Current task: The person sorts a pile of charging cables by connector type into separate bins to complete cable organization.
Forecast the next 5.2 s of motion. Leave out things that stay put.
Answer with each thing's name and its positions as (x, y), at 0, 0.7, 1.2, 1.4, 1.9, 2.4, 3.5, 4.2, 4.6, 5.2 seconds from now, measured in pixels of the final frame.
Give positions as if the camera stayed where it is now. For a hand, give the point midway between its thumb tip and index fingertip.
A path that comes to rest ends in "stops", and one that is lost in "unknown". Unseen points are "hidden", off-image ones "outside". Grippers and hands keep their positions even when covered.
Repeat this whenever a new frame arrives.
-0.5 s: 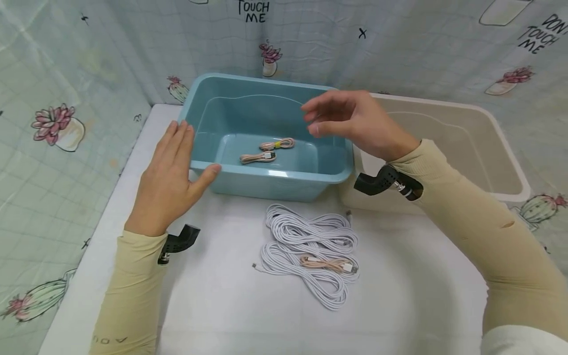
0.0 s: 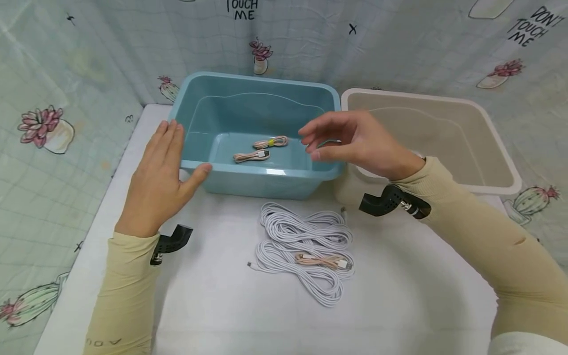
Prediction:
pink bundled charging cable: (320, 261) (320, 261) (320, 261) (320, 261) (320, 261) (322, 259) (322, 254) (319, 249) (317, 241) (317, 232)
right hand: (305, 147) (325, 207) (328, 240) (328, 244) (323, 253) (322, 257) (321, 259) (319, 250) (318, 242) (319, 234)

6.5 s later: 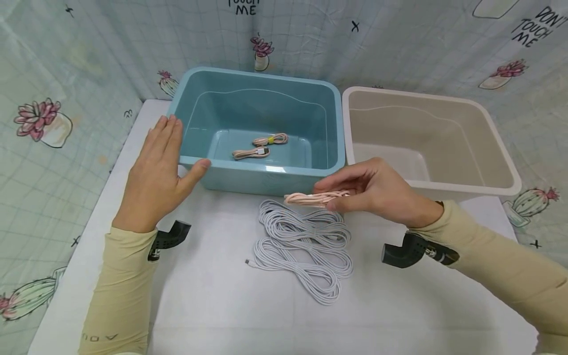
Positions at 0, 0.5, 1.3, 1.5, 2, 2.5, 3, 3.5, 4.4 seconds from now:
pink bundled charging cable: (317, 198) (321, 176) (305, 141) (298, 134) (284, 116) (280, 97) (273, 94) (270, 99) (271, 106)
right hand: (321, 200) (325, 175) (310, 139) (303, 133) (290, 113) (286, 96) (277, 91) (274, 96) (276, 104)

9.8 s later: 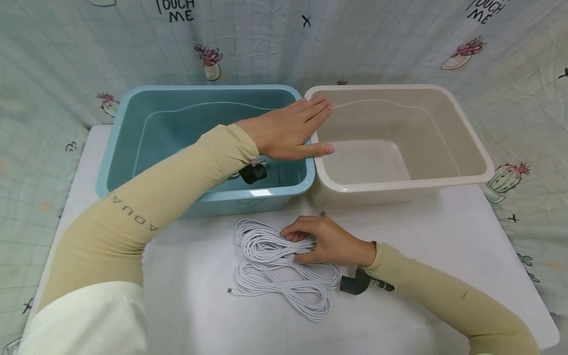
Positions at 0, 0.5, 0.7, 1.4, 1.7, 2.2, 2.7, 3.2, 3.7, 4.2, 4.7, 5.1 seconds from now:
white coiled charging cable: (288, 248) (288, 248) (288, 247) (287, 247) (287, 249) (287, 245) (289, 243) (293, 245) (298, 246) (308, 246) (332, 218) (356, 180)
right hand: (287, 250) (286, 251) (284, 250) (283, 249) (282, 250) (282, 249) (284, 246) (287, 246) (292, 247) (304, 248) (328, 221) (359, 181)

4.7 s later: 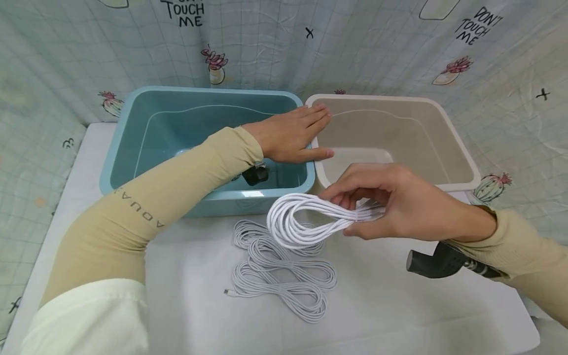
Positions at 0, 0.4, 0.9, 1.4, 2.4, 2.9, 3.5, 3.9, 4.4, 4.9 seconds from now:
white coiled charging cable: (335, 217) (358, 180) (375, 144) (374, 124) (371, 118) (373, 121) (352, 162) stops
right hand: (332, 219) (360, 182) (378, 149) (372, 128) (370, 120) (371, 122) (377, 118) (380, 116) stops

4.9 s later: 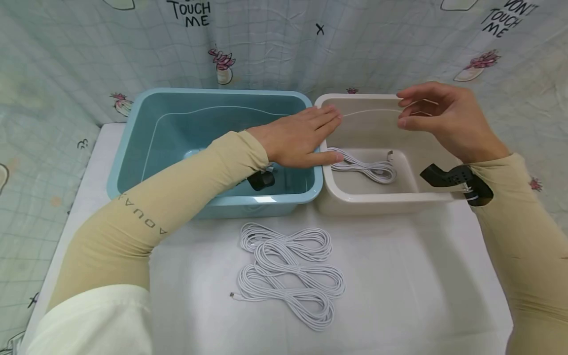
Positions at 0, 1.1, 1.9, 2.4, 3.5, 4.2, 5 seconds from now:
right hand: (397, 113) (355, 198) (317, 248) (301, 260) (295, 269) (291, 267) (295, 260)

